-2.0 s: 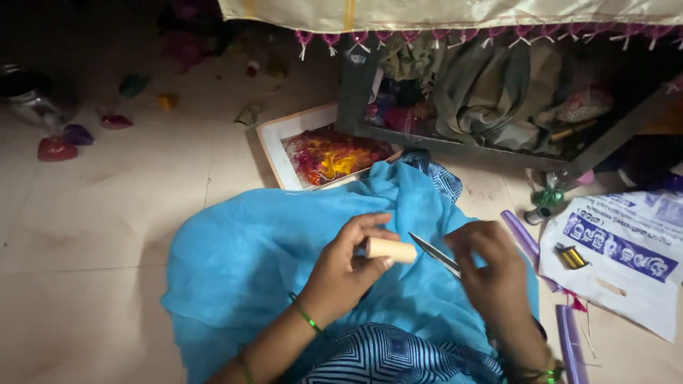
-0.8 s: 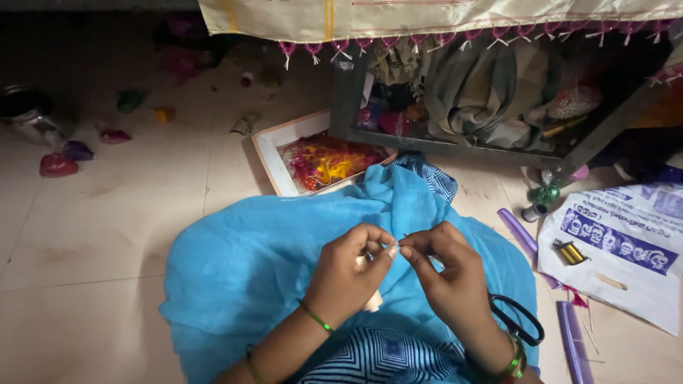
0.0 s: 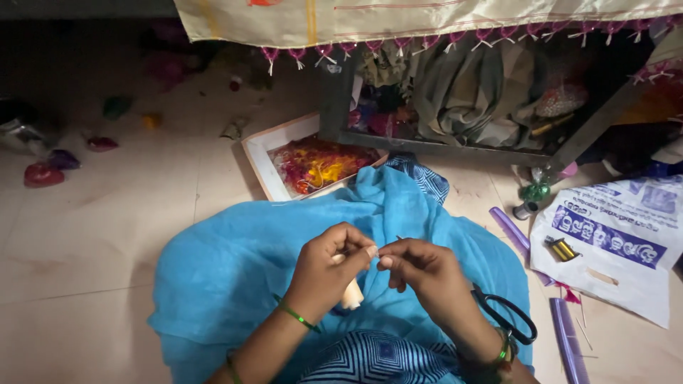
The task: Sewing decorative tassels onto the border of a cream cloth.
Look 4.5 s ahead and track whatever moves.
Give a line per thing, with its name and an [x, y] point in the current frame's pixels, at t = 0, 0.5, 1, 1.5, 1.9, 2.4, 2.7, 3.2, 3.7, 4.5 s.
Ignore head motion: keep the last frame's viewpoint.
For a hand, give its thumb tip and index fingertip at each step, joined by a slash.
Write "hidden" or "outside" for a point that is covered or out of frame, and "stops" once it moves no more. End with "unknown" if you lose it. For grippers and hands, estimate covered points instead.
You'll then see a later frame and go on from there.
cream thread spool: [348, 288] [314, 274] [311, 271] [306, 272] [323, 260] [388, 231] [444, 199] [369, 223] hidden hidden
left hand: [370, 253]/[368, 251] [326, 240]/[331, 242] [320, 227]/[326, 244] [316, 228]/[321, 245] [319, 231]/[332, 232] [353, 250]/[363, 249] [301, 214]/[304, 212] [381, 267]/[367, 188] [254, 206]/[263, 210] [158, 227]/[170, 227]
right hand: [386, 262]/[377, 256] [476, 201]/[476, 197] [493, 235]/[492, 230] [490, 238]/[490, 237] [413, 242]/[407, 223] [396, 230]/[386, 227] [441, 205]/[446, 195] [371, 232]/[377, 216] [449, 177]/[438, 168] [422, 188]/[422, 177]

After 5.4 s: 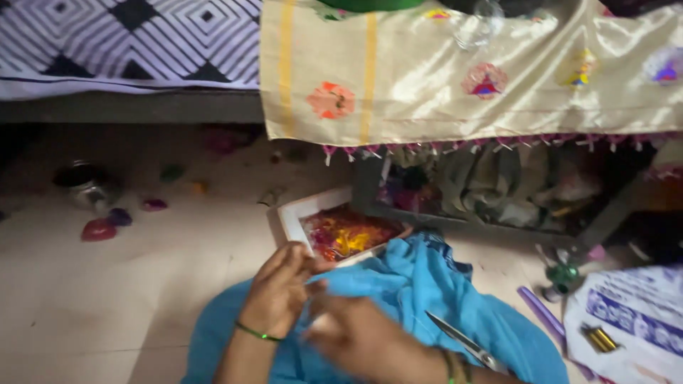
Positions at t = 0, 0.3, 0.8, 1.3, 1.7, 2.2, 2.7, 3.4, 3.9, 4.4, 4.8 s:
cream thread spool: [323, 325] [353, 244] [331, 279] [308, 318] [289, 348] hidden hidden hidden hidden [323, 363] hidden
length of white thread: hidden hidden [335, 281] [331, 284] [326, 287] [317, 292] [323, 284] [323, 274] [321, 276] hidden hidden
left hand: [290, 251]/[303, 253] [298, 311]/[324, 306] [178, 287]/[187, 289] [183, 287]/[191, 288] [245, 272]/[262, 287] [174, 295]/[183, 303] [183, 293]/[186, 295] [199, 288]/[198, 301] [172, 289]/[173, 292] [325, 264]/[338, 264] [324, 303]/[315, 321]
right hand: [316, 333]/[317, 315] [341, 260]/[331, 260] [477, 224]/[477, 228] [470, 246]/[467, 244] [280, 371]/[264, 351] [446, 210]/[451, 220] [470, 238]/[463, 235] [444, 187]/[434, 188] [466, 227]/[462, 228] [313, 381]/[299, 356] [360, 317]/[357, 312]

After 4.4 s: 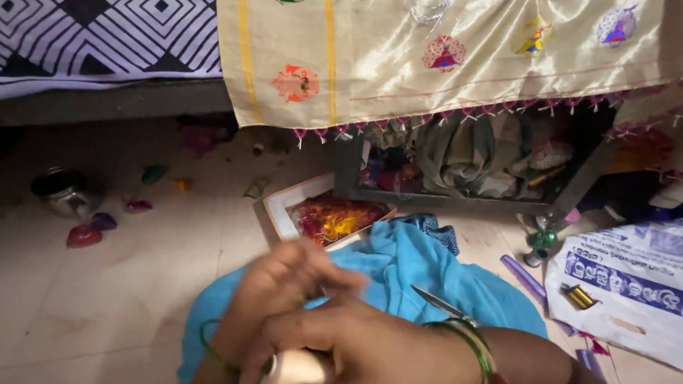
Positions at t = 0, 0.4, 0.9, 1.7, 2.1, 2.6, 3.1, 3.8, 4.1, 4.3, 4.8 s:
black-handled scissors: [457, 313] [457, 313] [457, 313] [457, 313] [471, 322] [520, 368] [433, 359] [481, 380] [471, 380] stops
length of white thread: hidden hidden hidden [277, 264] [296, 255] [348, 256] [376, 273] [375, 276] [388, 289] [382, 291] [389, 289]
left hand: [300, 263]/[314, 262] [302, 304]/[294, 322] [298, 281]/[283, 328] [184, 246]/[198, 252] [230, 264]/[231, 266] [332, 252]/[333, 253] [368, 269]/[367, 271] [361, 273]/[361, 279] [374, 287]/[372, 293] [369, 287]/[363, 293] [381, 283]/[379, 290]
right hand: outside/[271, 364] [337, 316]/[334, 310] [337, 330]/[315, 319] [558, 380]/[563, 372] [533, 355]/[530, 342] outside outside outside [524, 308]/[512, 290] [514, 309]/[500, 294] [513, 300]/[505, 269]

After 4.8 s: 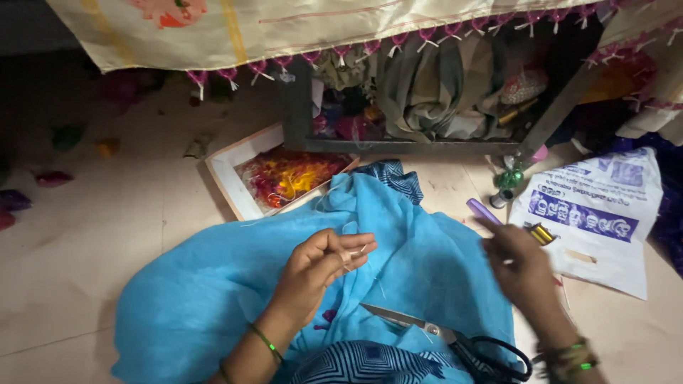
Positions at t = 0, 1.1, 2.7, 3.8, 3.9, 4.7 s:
length of white thread: [354, 256] [321, 217] [340, 206] [351, 205] stops
left hand: [345, 251]/[343, 259] [357, 266]/[368, 230] [395, 314]/[400, 298] [384, 247]/[390, 241] [383, 245]/[389, 239] [383, 252]/[391, 245]
right hand: [485, 252]/[477, 222] [383, 263]/[387, 262] [426, 245]/[443, 202] [403, 272]/[405, 256] [410, 270]/[409, 256] [403, 273]/[401, 261]

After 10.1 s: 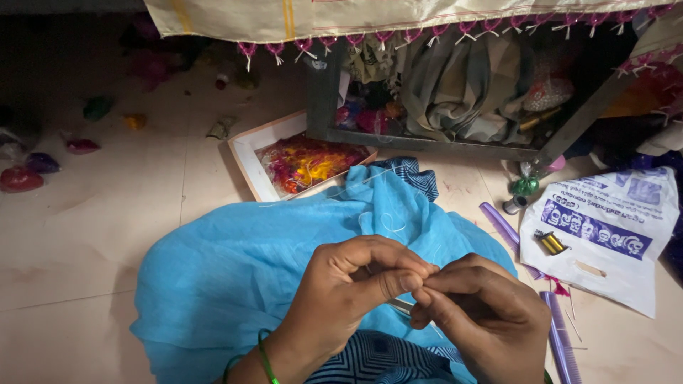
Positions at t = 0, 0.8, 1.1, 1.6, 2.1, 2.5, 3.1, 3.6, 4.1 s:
length of white thread: [386, 219] [388, 217] [387, 215] [386, 195] [386, 216] [393, 201] [411, 182] [431, 178] [409, 199]
sewing needle: hidden hidden hidden hidden [407, 205] [455, 202] [529, 198] hidden hidden
left hand: [412, 277]/[419, 273] [415, 273]/[420, 267] [396, 249]/[395, 244] [388, 203]/[388, 205] [354, 176]/[355, 180] [367, 179]/[369, 181] [288, 169]/[293, 167] [276, 173]/[279, 174] [282, 181]/[285, 181]
right hand: [423, 293]/[423, 284] [422, 288]/[420, 282] [401, 269]/[400, 264] [404, 223]/[406, 217] [414, 214]/[418, 211] [397, 231]/[401, 224] [558, 216]/[544, 222] [643, 204]/[641, 213] [604, 237]/[598, 233]

